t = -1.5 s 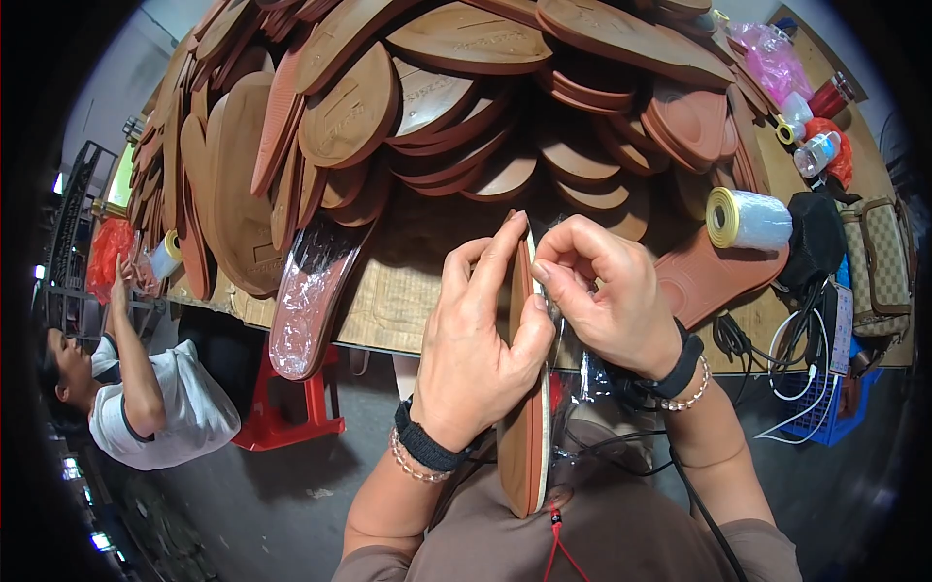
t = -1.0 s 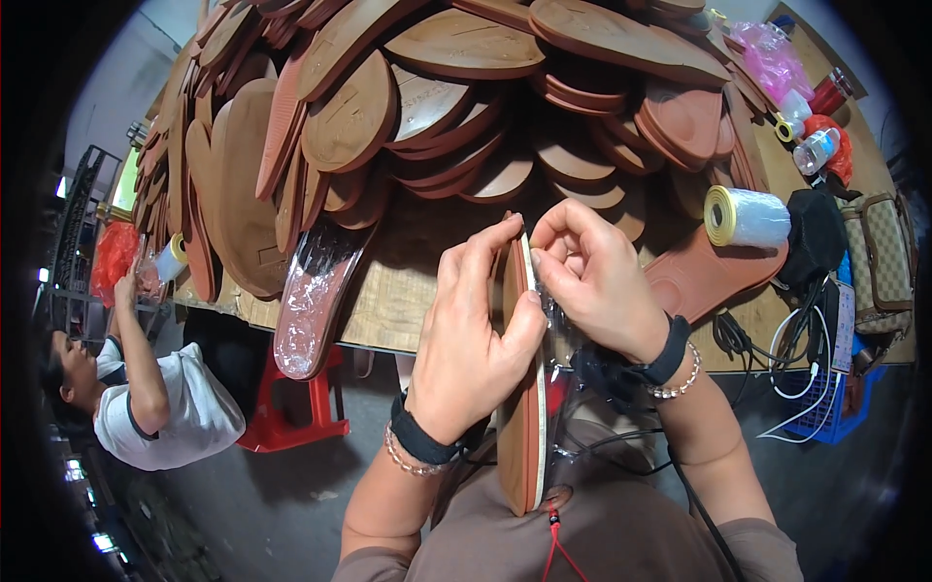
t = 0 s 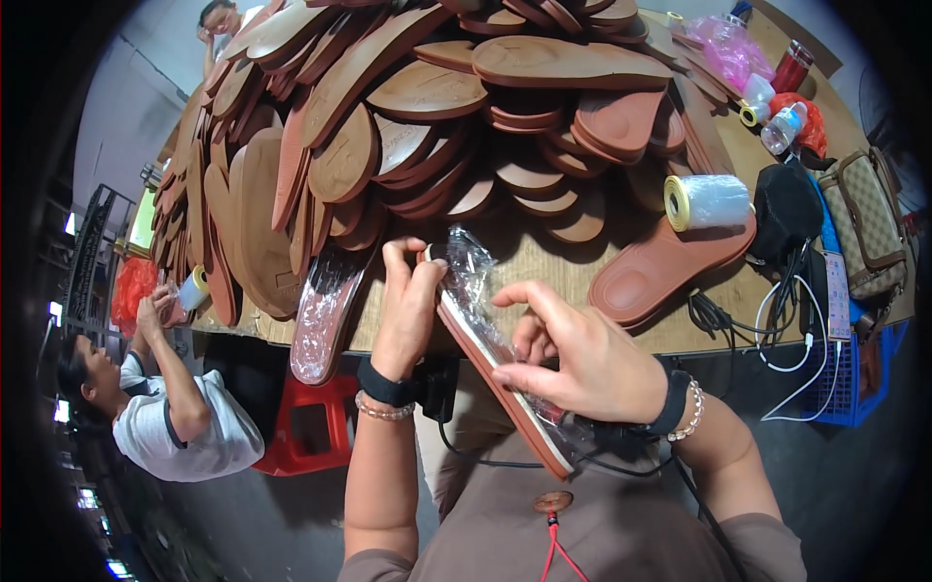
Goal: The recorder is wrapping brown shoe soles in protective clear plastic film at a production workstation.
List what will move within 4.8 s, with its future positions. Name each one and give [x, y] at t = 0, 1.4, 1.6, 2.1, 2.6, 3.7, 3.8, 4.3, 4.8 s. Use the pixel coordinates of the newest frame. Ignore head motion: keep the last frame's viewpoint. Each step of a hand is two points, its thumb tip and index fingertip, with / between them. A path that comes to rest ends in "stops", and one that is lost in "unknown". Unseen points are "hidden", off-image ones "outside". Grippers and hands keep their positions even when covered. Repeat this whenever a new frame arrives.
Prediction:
reddish-brown shoe sole with white edge strip: [495, 367] [477, 327] [463, 327] [450, 329] [453, 332] [455, 331] [449, 330] [444, 331] [452, 334]
clear plastic film sheet: [492, 317] [468, 299] [460, 306] [421, 307] [419, 312] [417, 317] [418, 317] [416, 318] [425, 322]
left hand: [435, 265]/[425, 247] [359, 317]/[367, 302] [363, 315]/[369, 302] [393, 341]/[356, 290] [430, 346]/[350, 284] [433, 355]/[335, 283] [423, 355]/[332, 280] [421, 355]/[324, 284] [447, 366]/[337, 279]
right hand: [502, 374]/[505, 307] [582, 331]/[564, 257] [480, 371]/[487, 293] [455, 287]/[465, 291] [454, 286]/[463, 288] [448, 292]/[458, 289] [446, 291]/[457, 289] [450, 289]/[459, 289] [448, 301]/[458, 298]

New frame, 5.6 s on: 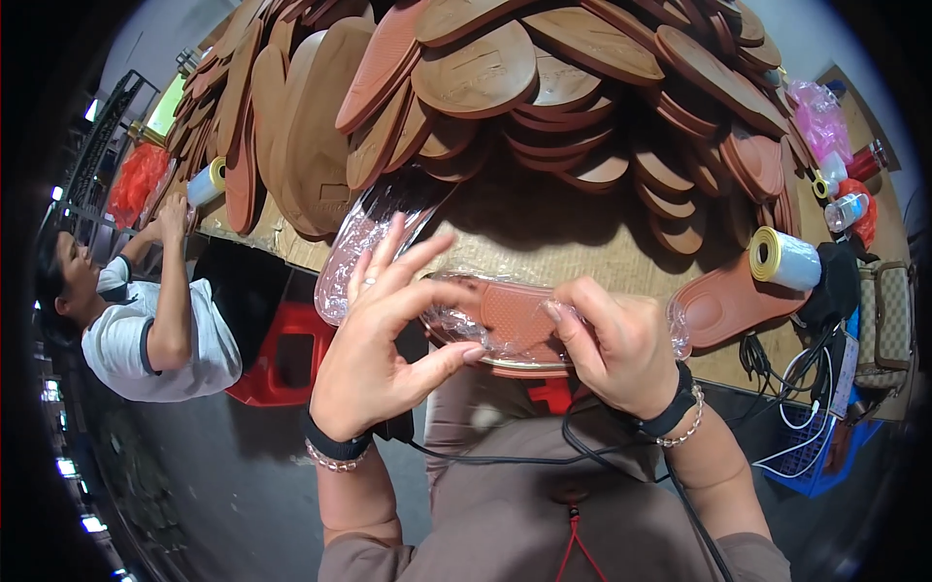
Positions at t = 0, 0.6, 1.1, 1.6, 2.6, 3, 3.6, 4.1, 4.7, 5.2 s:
reddish-brown shoe sole with white edge strip: [542, 320] [539, 296] [532, 288] [537, 288] [535, 291] [534, 290] [531, 293] [532, 295] [560, 286] [537, 293]
clear plastic film sheet: [524, 320] [515, 318] [504, 313] [504, 314] [507, 322] [508, 323] [504, 322] [511, 325] [552, 316] [512, 326]
left hand: [469, 349]/[465, 306] [479, 302]/[476, 303] [485, 316]/[478, 313] [485, 320]/[473, 320] [466, 325]/[465, 314] [473, 314]/[471, 305] [461, 327]/[467, 299] [476, 322]/[484, 307] [523, 318]/[521, 299] [435, 320]/[441, 295]
right hand: [554, 312]/[562, 308] [533, 350]/[529, 313] [513, 326]/[522, 309] [514, 331]/[523, 314] [525, 331]/[527, 318] [511, 336]/[523, 318] [524, 323]/[525, 315] [523, 321]/[527, 316] [517, 323]/[528, 313] [527, 324]/[526, 325]

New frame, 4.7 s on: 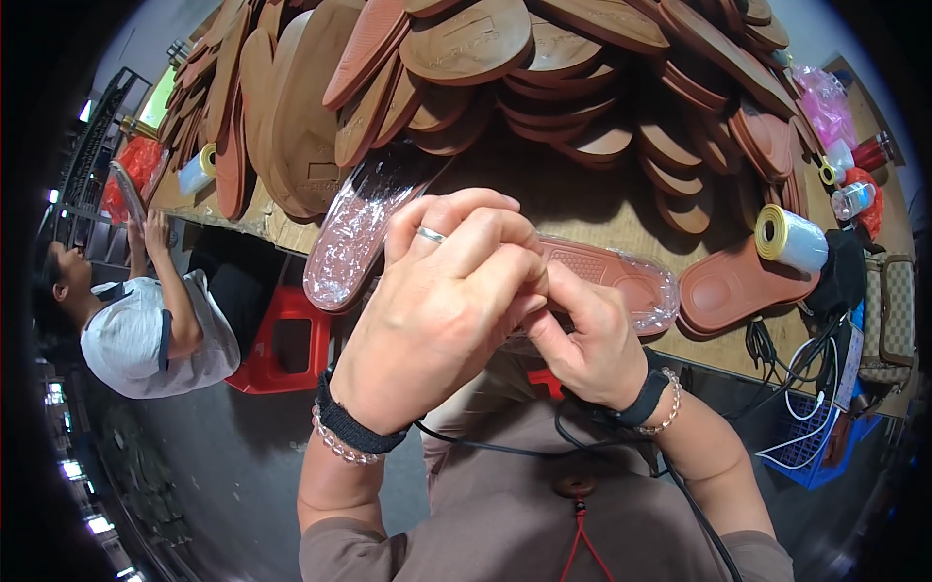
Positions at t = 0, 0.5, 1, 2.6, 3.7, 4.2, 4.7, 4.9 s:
reddish-brown shoe sole with white edge strip: [559, 265] [534, 273] [536, 276] [537, 282] [524, 280] [515, 291] [511, 274] [515, 275]
clear plastic film sheet: [550, 297] [507, 308] [515, 316] [513, 321] [518, 284] [511, 282] stops
left hand: [519, 299]/[517, 278] [425, 302]/[431, 275] [432, 315]/[448, 276] [484, 314]/[485, 302] [507, 256]/[483, 266] [492, 245]/[467, 235] [493, 312]/[484, 302] [493, 310]/[481, 306]
right hand: [513, 305]/[524, 293] [523, 306]/[523, 306] [528, 297]/[525, 301] [537, 406]/[537, 373] [527, 302]/[525, 268] [516, 282]/[516, 280] [514, 277]/[519, 276] [520, 274]/[524, 270]

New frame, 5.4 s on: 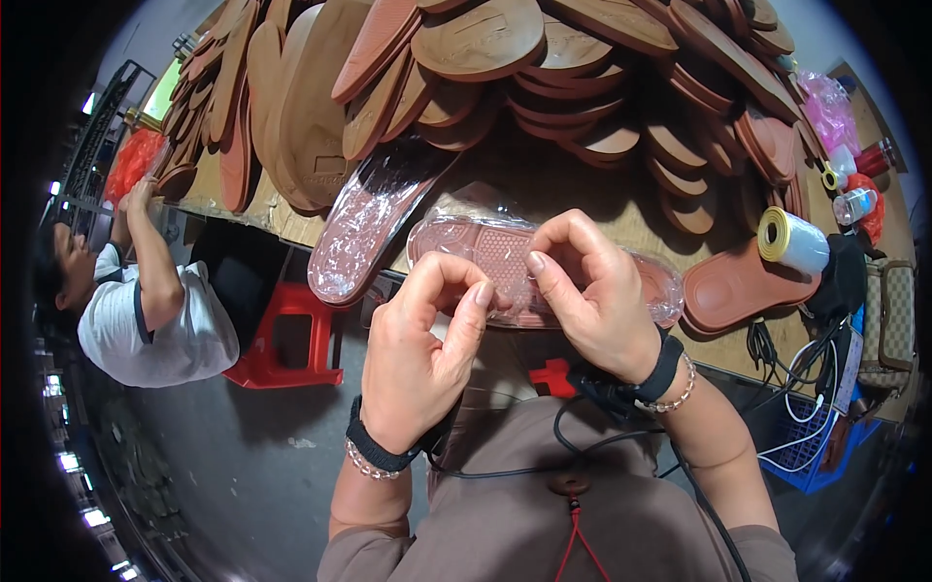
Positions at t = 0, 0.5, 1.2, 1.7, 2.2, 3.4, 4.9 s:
left hand: [486, 285]/[482, 290] [483, 292]/[481, 293] [486, 315]/[478, 281] [499, 309]/[485, 289] [494, 306]/[497, 283] [456, 258]/[471, 203] [496, 284]/[475, 259]
right hand: [532, 262]/[536, 252] [544, 266]/[529, 263] [524, 263]/[520, 254] [523, 270]/[525, 260] [534, 267]/[533, 262] [511, 323]/[516, 313] [498, 282]/[528, 221]

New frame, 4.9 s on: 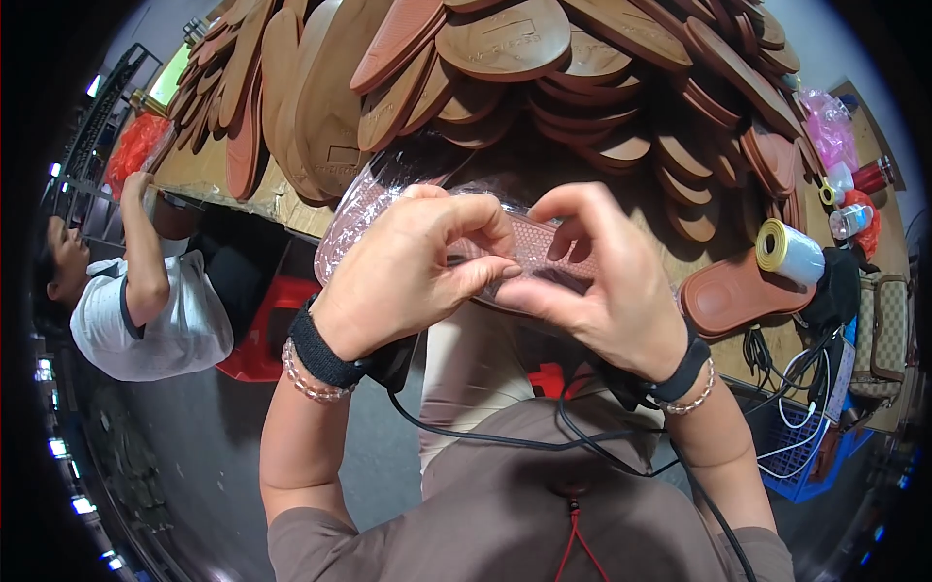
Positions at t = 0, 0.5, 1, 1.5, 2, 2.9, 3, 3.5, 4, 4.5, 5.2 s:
reddish-brown shoe sole with white edge strip: [536, 253] [532, 252] [531, 258] [557, 278] [567, 275] [575, 286] stops
clear plastic film sheet: [527, 266] [526, 272] [519, 271] [557, 278] [572, 279] [578, 286] [582, 290] [592, 285] [592, 284] [587, 284] [590, 276]
left hand: [507, 282]/[486, 255] [501, 280]/[492, 259] [503, 281]/[487, 264] [496, 288]/[487, 274] [495, 287]/[476, 271] [494, 308]/[499, 290] [513, 327]/[521, 304] [526, 333]/[488, 310] [518, 321]/[482, 309] [517, 321]/[482, 309] [518, 282]/[489, 290]
right hand: [511, 278]/[542, 219] [485, 295]/[510, 285] [524, 276]/[528, 273] [619, 280]/[609, 275] [669, 310]/[664, 318] [656, 341]/[681, 319] [656, 343]/[680, 318] [686, 325]/[698, 298] [671, 333]/[683, 291] [670, 314]/[673, 306] [690, 287]/[698, 286]

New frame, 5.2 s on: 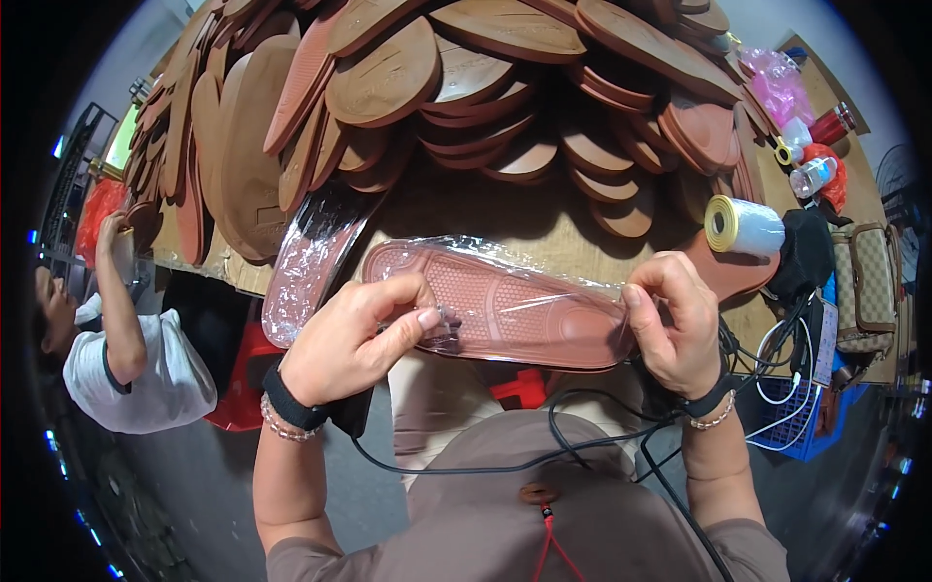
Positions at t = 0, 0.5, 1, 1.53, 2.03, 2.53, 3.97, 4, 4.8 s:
reddish-brown shoe sole with white edge strip: [498, 308] [493, 306] [499, 305] [496, 303] [494, 297] [497, 305] [482, 307] [483, 307] [476, 321]
clear plastic film sheet: [510, 298] [505, 295] [504, 286] [499, 283] [503, 277] [508, 278] [470, 291] [471, 291] [460, 306]
left hand: [438, 316]/[417, 325] [437, 313]/[416, 324] [441, 294]/[422, 264] [442, 270]/[401, 190] [513, 365]/[538, 305] [485, 357]/[528, 311] [379, 244]/[372, 245] [378, 244]/[372, 246] [341, 231]/[338, 237]
right hand: [623, 290]/[632, 287] [616, 283]/[630, 291] [583, 322]/[624, 303] [577, 317]/[609, 281] [592, 315]/[624, 269] [604, 279]/[622, 284] [547, 373]/[534, 337] [548, 372]/[535, 337] [527, 303]/[533, 264]

